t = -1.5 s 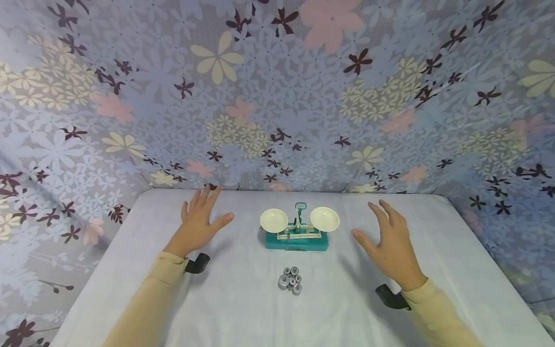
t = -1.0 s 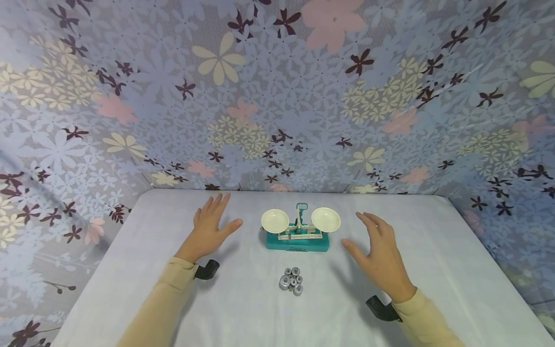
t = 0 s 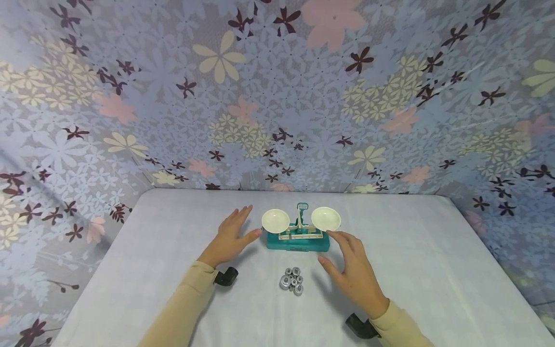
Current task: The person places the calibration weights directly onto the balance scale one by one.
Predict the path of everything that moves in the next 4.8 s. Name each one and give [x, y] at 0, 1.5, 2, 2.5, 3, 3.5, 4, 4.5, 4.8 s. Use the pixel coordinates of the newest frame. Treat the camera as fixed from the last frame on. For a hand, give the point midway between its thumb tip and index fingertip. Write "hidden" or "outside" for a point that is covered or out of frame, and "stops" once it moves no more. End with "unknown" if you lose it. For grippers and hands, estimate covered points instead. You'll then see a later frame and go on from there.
small silver calibration weight: [296, 272] [296, 272] [295, 268] [295, 268] [295, 267] [296, 262] [292, 252] [290, 243] [286, 237]
right hand: [329, 244] [300, 264] [299, 266] [300, 265] [302, 263] [302, 257] [299, 248] [297, 240] [294, 234]

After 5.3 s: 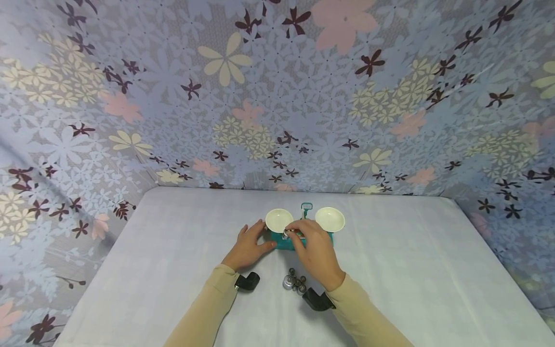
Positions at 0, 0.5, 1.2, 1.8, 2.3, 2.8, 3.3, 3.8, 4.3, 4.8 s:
small silver calibration weight: [285, 234] [283, 229] [280, 223] [275, 221] stops
right hand: [294, 230] [292, 225] [288, 219] [282, 218] [283, 215] [282, 213] [281, 213] [280, 211] [281, 215] [290, 224]

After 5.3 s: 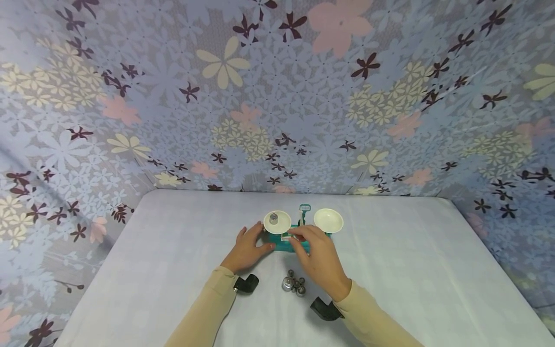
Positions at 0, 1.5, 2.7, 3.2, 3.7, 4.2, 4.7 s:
right hand: [296, 236] [309, 270] [303, 286] [305, 287] [306, 289] [308, 284] [309, 279]

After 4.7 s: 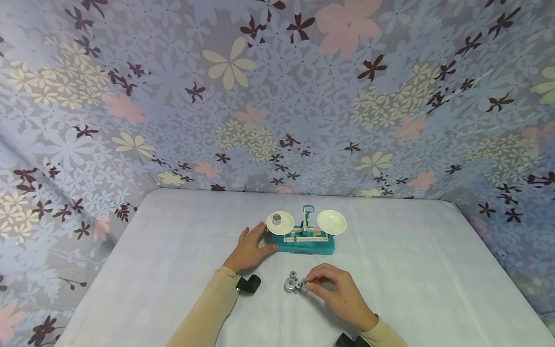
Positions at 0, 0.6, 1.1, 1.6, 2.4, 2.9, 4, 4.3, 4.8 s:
small silver calibration weight: [304, 287] [306, 277] [300, 268] [294, 257] [286, 246] [281, 237] [277, 229] stops
right hand: [312, 281] [314, 272] [309, 263] [302, 253] [294, 242] [289, 235] [284, 225] stops

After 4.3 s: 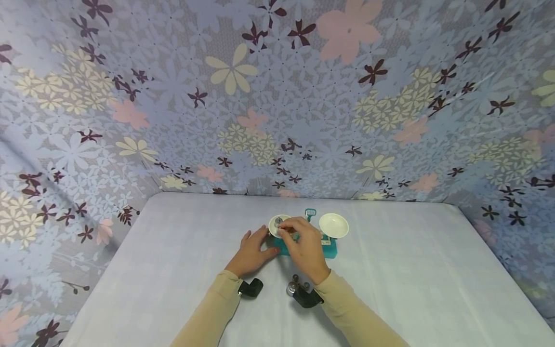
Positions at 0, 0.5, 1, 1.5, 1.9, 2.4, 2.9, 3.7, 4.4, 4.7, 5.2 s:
right hand: [285, 227] [284, 227] [282, 226] [282, 225] [283, 225] [284, 226] [289, 232] [298, 245] [301, 256] [301, 260] [302, 266]

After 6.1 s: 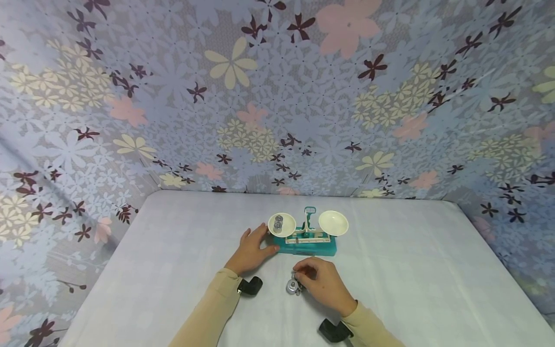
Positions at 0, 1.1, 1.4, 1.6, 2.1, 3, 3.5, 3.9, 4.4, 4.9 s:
tiny silver calibration weight: [294, 276] [294, 275] [294, 274] [295, 273] [296, 268] [297, 259] [297, 251] [294, 244] [292, 232] [289, 225]
right hand: [301, 270] [301, 270] [302, 268] [303, 266] [304, 262] [305, 255] [304, 248] [302, 242] [298, 232] [295, 225]

